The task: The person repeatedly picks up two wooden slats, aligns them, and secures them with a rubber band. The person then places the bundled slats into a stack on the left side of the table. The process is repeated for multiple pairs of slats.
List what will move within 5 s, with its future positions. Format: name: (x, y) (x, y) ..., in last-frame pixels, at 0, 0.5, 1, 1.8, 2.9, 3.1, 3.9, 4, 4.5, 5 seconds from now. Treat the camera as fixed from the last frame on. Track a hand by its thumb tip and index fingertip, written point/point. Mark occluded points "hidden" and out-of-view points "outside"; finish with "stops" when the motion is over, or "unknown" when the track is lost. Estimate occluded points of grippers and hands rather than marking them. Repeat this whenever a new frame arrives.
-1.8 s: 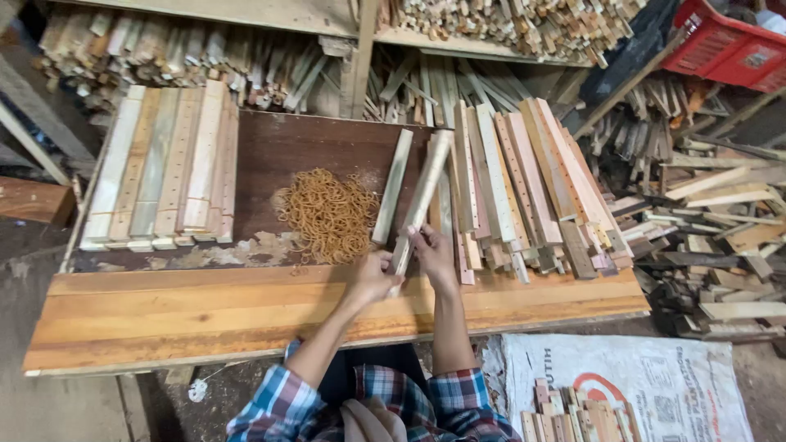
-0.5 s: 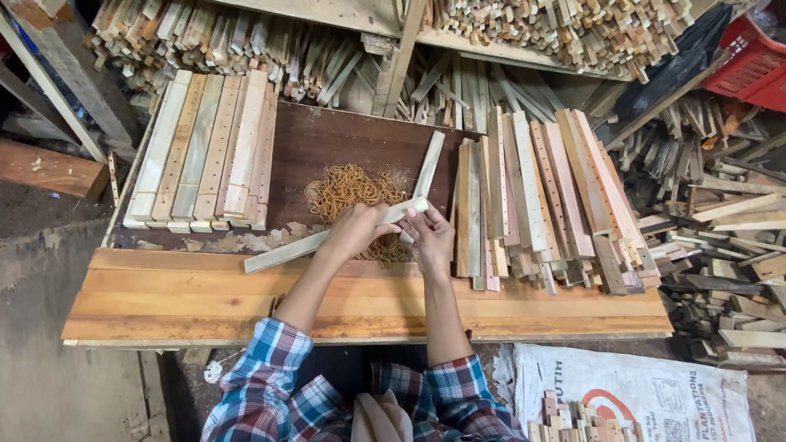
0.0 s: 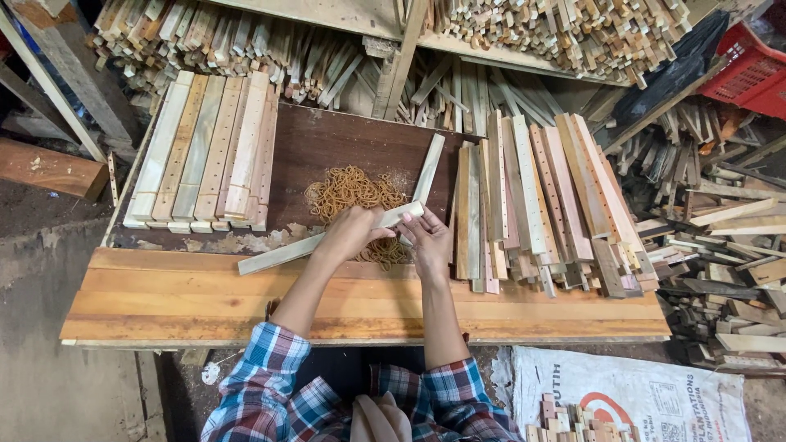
pale lilac-white slat pair: (329, 239) (324, 240) (322, 235) (324, 237) (335, 229) (334, 234) (338, 245) (336, 253) (347, 213) (383, 193)
left hand: (388, 241)/(378, 231) (388, 241)/(377, 225) (373, 235)/(372, 214) (375, 231)/(374, 213) (383, 224)/(380, 210) (386, 229)/(381, 213) (396, 245)/(398, 226) (398, 256)/(396, 235) (398, 242)/(400, 243) (389, 203)/(381, 192)
right hand: (403, 215)/(415, 201) (402, 218)/(413, 203) (427, 223)/(436, 215) (413, 215)/(414, 211) (416, 216)/(423, 214) (428, 201)/(429, 187) (426, 212)/(414, 205) (405, 227)/(403, 221) (405, 268)/(399, 254) (380, 254)/(371, 254)

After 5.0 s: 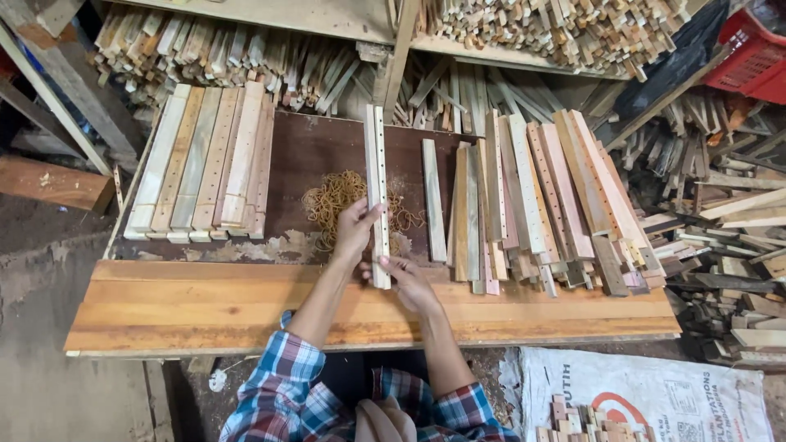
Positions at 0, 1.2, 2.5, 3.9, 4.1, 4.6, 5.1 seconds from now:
pale lilac-white slat pair: (377, 196) (337, 239) (340, 235) (343, 257) (324, 253) (284, 159) (231, 137)
left hand: (384, 206)/(377, 196) (388, 232)/(390, 216) (389, 227)/(386, 206) (395, 258)/(396, 243) (386, 273)/(386, 265) (274, 197)/(265, 169) (226, 167)/(221, 150)
right hand: (375, 258)/(367, 258) (417, 209)/(426, 189) (425, 226)/(423, 236) (416, 222)/(414, 213) (399, 278)/(391, 264) (281, 238)/(289, 215) (204, 189)/(243, 156)

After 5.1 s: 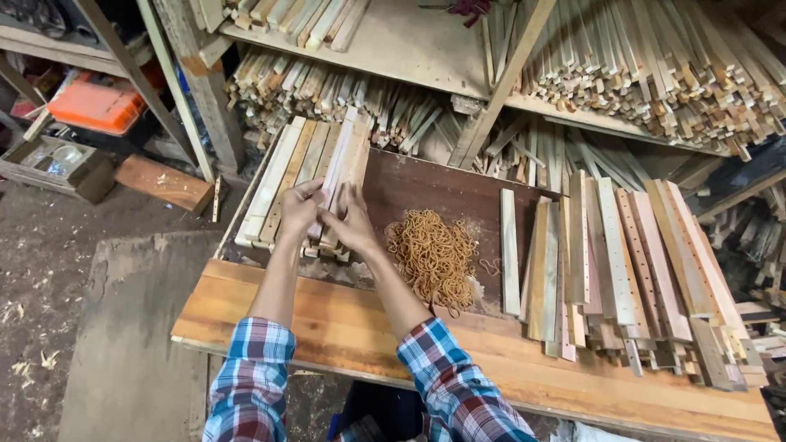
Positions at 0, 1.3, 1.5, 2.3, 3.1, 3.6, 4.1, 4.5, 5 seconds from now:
orange and cream drilled slat pair: (543, 270) (543, 270) (543, 270) (545, 258) (540, 254) (527, 264) (524, 272) (449, 281) (394, 279)
left hand: (323, 194)/(321, 178) (471, 255)/(465, 237) (504, 284)/(492, 264) (507, 286)/(501, 278) (496, 290)/(495, 273) (527, 296)/(519, 283) (508, 315)/(494, 286) (396, 302)/(415, 281) (441, 295)/(442, 253)
right hand: (311, 214)/(344, 187) (469, 265)/(471, 249) (497, 295)/(508, 278) (524, 320)/(537, 299) (515, 311)/(538, 291) (526, 303)/(526, 293) (521, 316)/(513, 318) (522, 274)/(539, 250) (477, 265)/(480, 251)

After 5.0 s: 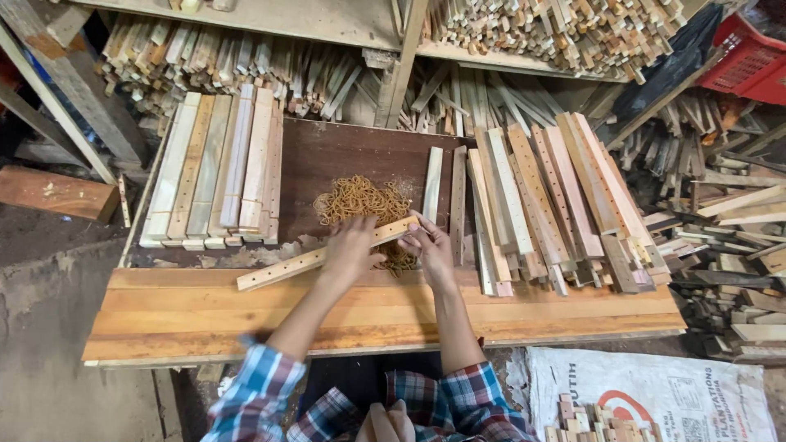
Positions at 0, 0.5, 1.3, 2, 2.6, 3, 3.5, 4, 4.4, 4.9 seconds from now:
orange and cream drilled slat pair: (327, 254) (331, 256) (339, 248) (343, 255) (335, 268) (348, 218) (373, 190) (390, 204) (377, 221) (376, 240)
left hand: (381, 260)/(376, 219) (391, 252)/(383, 234) (389, 238)/(388, 226) (395, 241)/(393, 225) (394, 261)/(408, 251) (389, 233)/(418, 210) (393, 213)/(389, 196) (384, 240)/(383, 216) (390, 236)/(386, 210) (400, 243)/(396, 230)
right hand: (410, 224)/(412, 210) (398, 189)/(396, 179) (433, 231)/(435, 235) (413, 253)/(419, 247) (416, 253)/(422, 239) (416, 260)/(412, 248) (413, 264)/(409, 258) (440, 213)/(445, 211) (451, 209)/(458, 205) (471, 205)/(474, 195)

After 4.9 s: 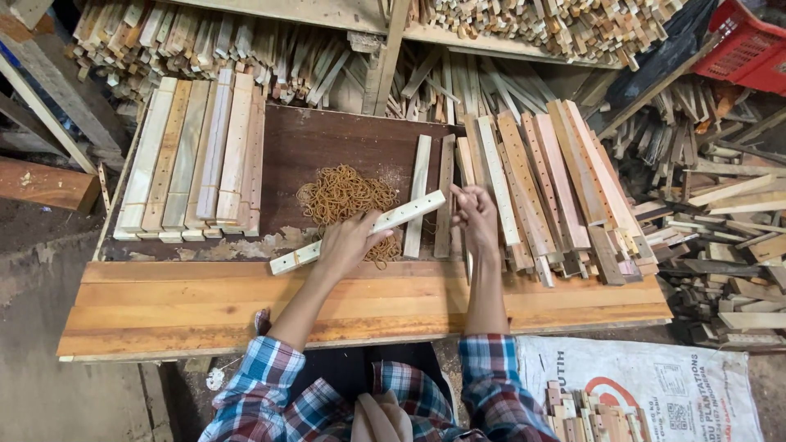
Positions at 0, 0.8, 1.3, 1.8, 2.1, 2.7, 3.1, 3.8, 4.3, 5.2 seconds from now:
orange and cream drilled slat pair: (357, 232) (354, 252) (309, 226) (183, 126) (198, 128) (200, 136) stops
pale greenish-white slat: (418, 195) (418, 195) (418, 195) (418, 195) (418, 195) (418, 195) (416, 190) (422, 193) (426, 212) (352, 241)
brown wooden slat: (445, 195) (445, 195) (445, 195) (445, 195) (445, 195) (445, 195) (445, 195) (430, 192) (432, 216) hidden
left hand: (384, 235)/(381, 221) (386, 258)/(382, 242) (345, 252)/(349, 241) (194, 156)/(187, 141) (208, 158)/(214, 162) (227, 162)/(212, 138) (411, 224)/(398, 210) (435, 219)/(424, 217) (415, 266)/(409, 243) (390, 251)/(390, 209)
right hand: (457, 195)/(461, 186) (436, 225)/(430, 211) (379, 292)/(369, 264) (179, 186)/(218, 157) (197, 148)/(233, 134) (271, 178)/(289, 154) (404, 232)/(417, 214) (432, 245)/(436, 241) (448, 212)/(443, 204) (430, 211)/(434, 201)

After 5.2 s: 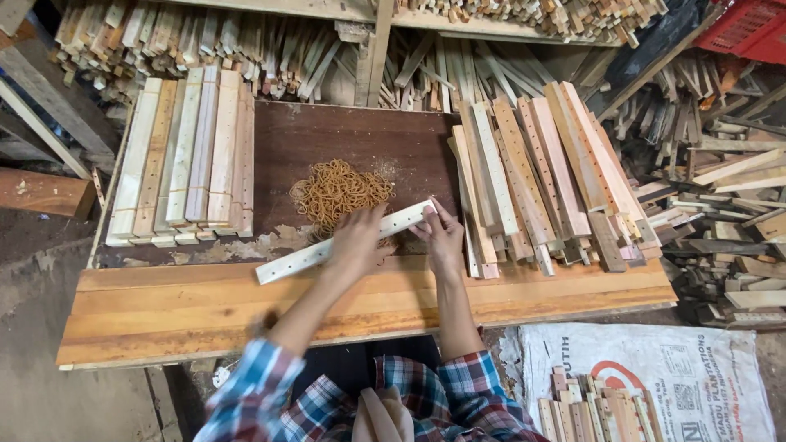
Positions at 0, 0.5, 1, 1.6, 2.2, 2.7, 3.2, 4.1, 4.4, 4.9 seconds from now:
pale greenish-white slat: (348, 242) (345, 238) (353, 235) (348, 247) (343, 251) (343, 225) (380, 200) (312, 256) (312, 263) (317, 244)
left hand: (386, 249)/(384, 207) (398, 231)/(392, 214) (403, 230)/(401, 210) (399, 245)/(402, 225) (395, 239)/(408, 224) (387, 242)/(397, 236) (398, 227)/(396, 205) (363, 261)/(354, 242) (363, 267)/(356, 252) (361, 237)/(353, 215)
right hand: (426, 208)/(430, 196) (419, 219)/(429, 219) (442, 231)/(443, 219) (426, 228)/(419, 210) (460, 237)/(437, 225) (412, 262)/(412, 251) (414, 265)/(403, 268) (383, 224)/(380, 226) (374, 196)/(371, 191) (374, 226)/(373, 214)

